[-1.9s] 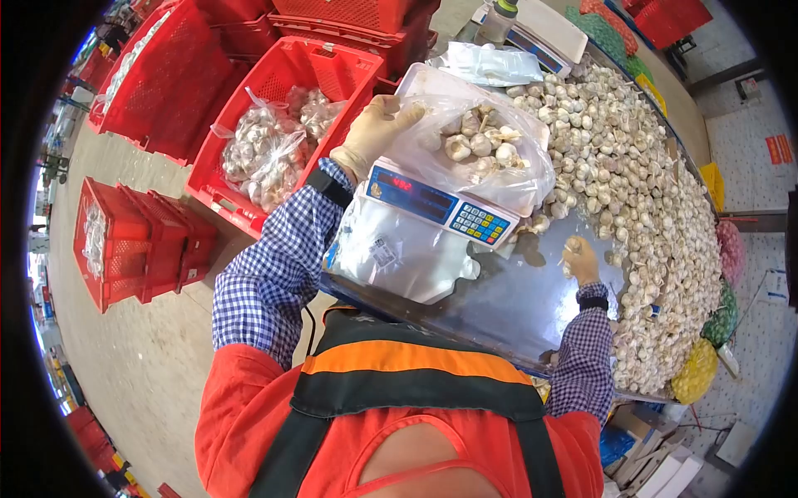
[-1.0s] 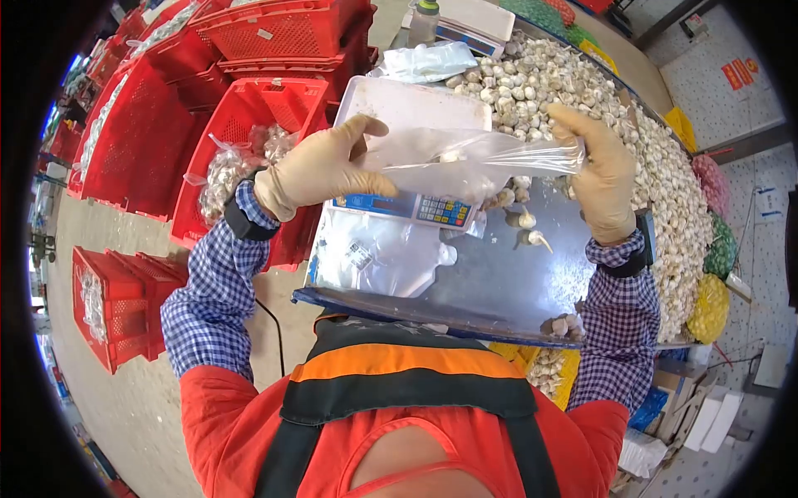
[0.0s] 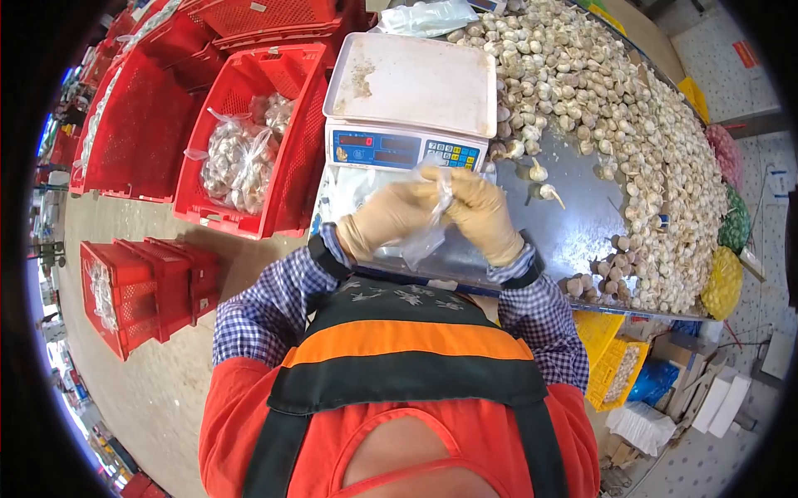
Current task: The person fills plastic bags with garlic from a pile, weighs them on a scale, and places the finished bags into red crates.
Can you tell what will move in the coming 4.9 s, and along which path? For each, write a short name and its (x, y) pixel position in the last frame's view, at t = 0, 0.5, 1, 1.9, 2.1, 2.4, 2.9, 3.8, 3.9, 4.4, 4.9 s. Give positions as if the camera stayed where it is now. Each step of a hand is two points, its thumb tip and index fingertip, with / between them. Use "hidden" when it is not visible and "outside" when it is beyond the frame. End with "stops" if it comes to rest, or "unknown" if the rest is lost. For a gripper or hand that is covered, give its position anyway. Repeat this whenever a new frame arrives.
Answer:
clear plastic garlic bag: (421, 230) (412, 211) (413, 207) (223, 148) stops
clear plastic garlic bag: hidden hidden hidden (416, 224) (410, 223) (405, 219) (407, 213) (538, 279) (534, 263) (529, 263) (530, 251)
left hand: (443, 218)/(447, 211) (336, 168)/(349, 167) (377, 150)/(391, 143) (406, 213)/(405, 197) (411, 215)/(406, 210) (393, 205)/(389, 203) (390, 215)/(395, 201) (542, 242)/(542, 219) (529, 213)/(526, 206) (533, 231)/(529, 220) (511, 215)/(503, 210)
right hand: (432, 209)/(424, 183) (478, 222)/(466, 222) (460, 189)/(445, 189) (446, 215)/(448, 213) (443, 215)/(447, 212) (445, 208)/(448, 209) (429, 195)/(422, 202) (553, 241)/(555, 233) (566, 242)/(568, 225) (552, 235)/(550, 225) (561, 228)/(557, 218)

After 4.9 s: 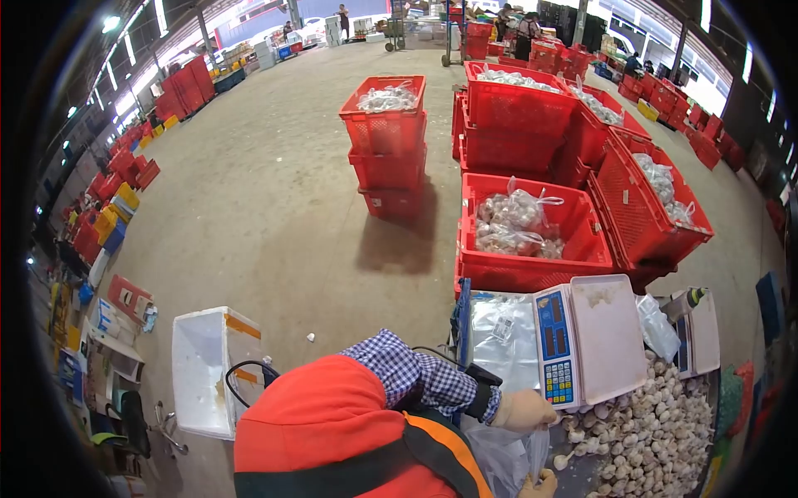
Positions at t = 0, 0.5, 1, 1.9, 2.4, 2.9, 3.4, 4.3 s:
clear plastic garlic bag: (509, 458) (520, 451) (499, 469) (600, 481) (630, 447) (617, 342) (626, 323) (618, 330)
left hand: (540, 428)/(542, 422) (543, 427)/(556, 425) (517, 428)/(525, 434) (620, 468)/(614, 471) (660, 389)/(657, 400) (623, 292)/(625, 294) (648, 302)/(647, 265) (607, 307)/(608, 290)
right hand: (533, 478)/(541, 471) (530, 486)/(540, 480) (494, 497)/(505, 495) (619, 491)/(626, 483) (639, 482)/(639, 474) (623, 394)/(626, 391) (633, 339)/(637, 331) (608, 340)/(624, 327)

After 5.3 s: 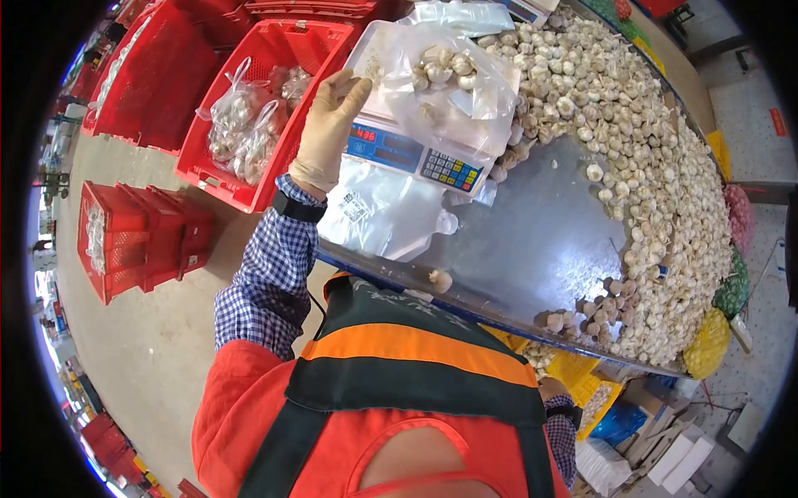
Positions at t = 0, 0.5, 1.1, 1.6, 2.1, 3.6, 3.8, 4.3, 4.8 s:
clear plastic garlic bag: (443, 81) (431, 80) (433, 87) (438, 90) (443, 85) (406, 204) (417, 204) (410, 211) (421, 206)
garlic bulb: (440, 280) (473, 274) (500, 145) (465, 88) hidden hidden hidden hidden hidden
left hand: (367, 86)/(353, 75) (420, 78)/(376, 49) (374, 93)/(377, 88) (383, 78)/(350, 55) (365, 72)/(380, 75) (362, 148)/(367, 143) (369, 166)/(376, 150) (429, 249)/(433, 237) (382, 165)/(398, 160)
right hand: (535, 378)/(543, 374) (461, 287)/(465, 274) (483, 173)/(483, 140) (457, 87)/(456, 49) (553, 109)/(553, 100) (470, 240)/(462, 246) (476, 231)/(467, 228) (422, 223)/(406, 201) (447, 250)/(444, 250)

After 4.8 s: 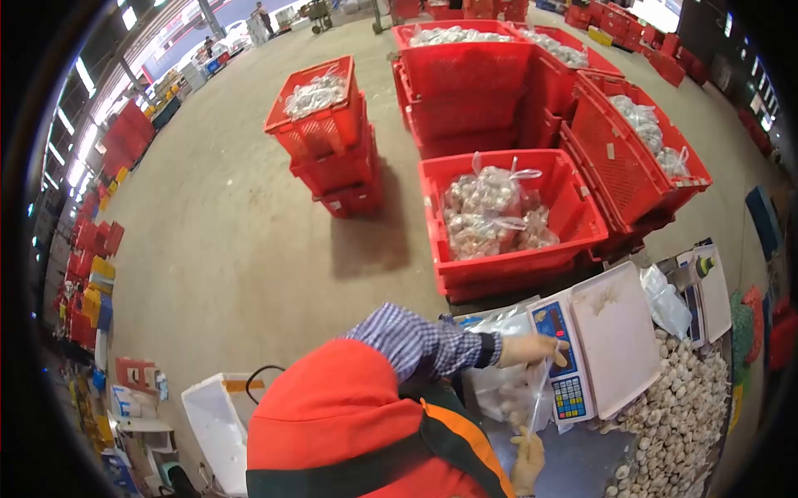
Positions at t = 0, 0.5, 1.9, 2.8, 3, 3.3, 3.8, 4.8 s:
clear plastic garlic bag: (514, 388) (535, 329) (503, 192) stops
clear plastic garlic bag: hidden hidden (516, 381) outside outside (564, 485) outside (636, 481)
left hand: (554, 361)/(560, 366) (550, 296)/(547, 295) (510, 364)/(510, 354) (488, 398)/(513, 389) (532, 448)/(542, 433) (563, 462)/(561, 455) (561, 485)/(572, 484) (657, 458)/(653, 461)
right hand: (525, 440)/(520, 437) (568, 426)/(574, 415) (533, 406)/(527, 407) outside outside outside outside (637, 497)/(642, 496)

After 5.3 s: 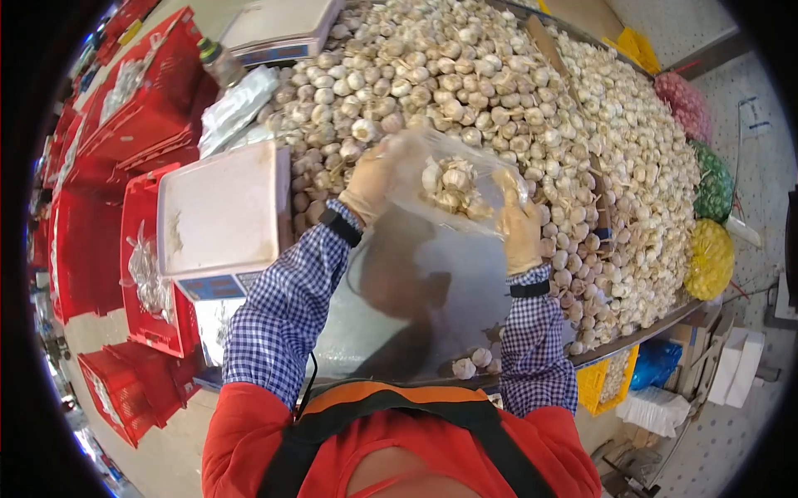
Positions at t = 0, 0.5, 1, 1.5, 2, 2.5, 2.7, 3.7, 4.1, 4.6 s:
clear plastic garlic bag: (449, 184) (208, 215) (221, 220) (184, 253) (172, 258) (176, 260) (178, 257) (195, 239) (181, 248) (136, 324)
garlic bulb: hidden hidden hidden (286, 227) (183, 255) (198, 272) (187, 240) (353, 290) (348, 307) (348, 307)
left hand: (404, 144)/(415, 140) (148, 219)/(157, 207) (161, 249)/(162, 234) (132, 273)/(139, 258) (137, 275)/(140, 256) (150, 267)/(132, 249) (160, 270)/(139, 251) (148, 263)/(136, 242) (125, 266)/(135, 256) (63, 349)/(59, 321)
right hand: (508, 188)/(498, 176) (283, 169)/(280, 178) (321, 226)/(325, 196) (282, 242)/(293, 207) (191, 274)/(189, 236) (198, 289)/(209, 252) (193, 249)/(198, 212) (347, 301)/(358, 277) (288, 309)/(284, 275) (192, 299)/(159, 283)

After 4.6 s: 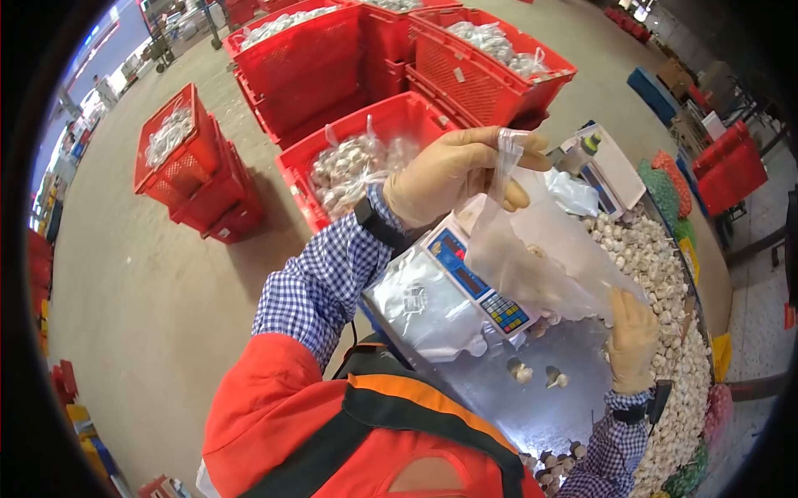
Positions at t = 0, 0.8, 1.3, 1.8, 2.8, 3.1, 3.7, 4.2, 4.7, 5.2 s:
clear plastic garlic bag: (542, 261) (454, 339) (438, 318) (443, 335) (363, 152) stops
clear plastic garlic bag: hidden hidden hidden hidden (448, 329) (439, 323) (468, 326) (516, 354) (537, 401) (540, 411)
left hand: (504, 146)/(537, 148) (465, 331)/(468, 324) (427, 266)/(437, 259) (463, 303)/(476, 310) (456, 327)/(456, 311) (434, 303)/(434, 298) (463, 341)/(460, 332) (509, 378)/(509, 364) (522, 369)/(536, 350) (529, 388)/(532, 386)
right hand: (619, 321)/(615, 294) (481, 324)/(478, 312) (489, 352)/(481, 347) (473, 333)/(467, 330) (474, 336)/(475, 334) (471, 334)/(474, 334) (501, 347)/(476, 341) (517, 365)/(510, 361) (573, 420)/(570, 411) (558, 437)/(560, 429)

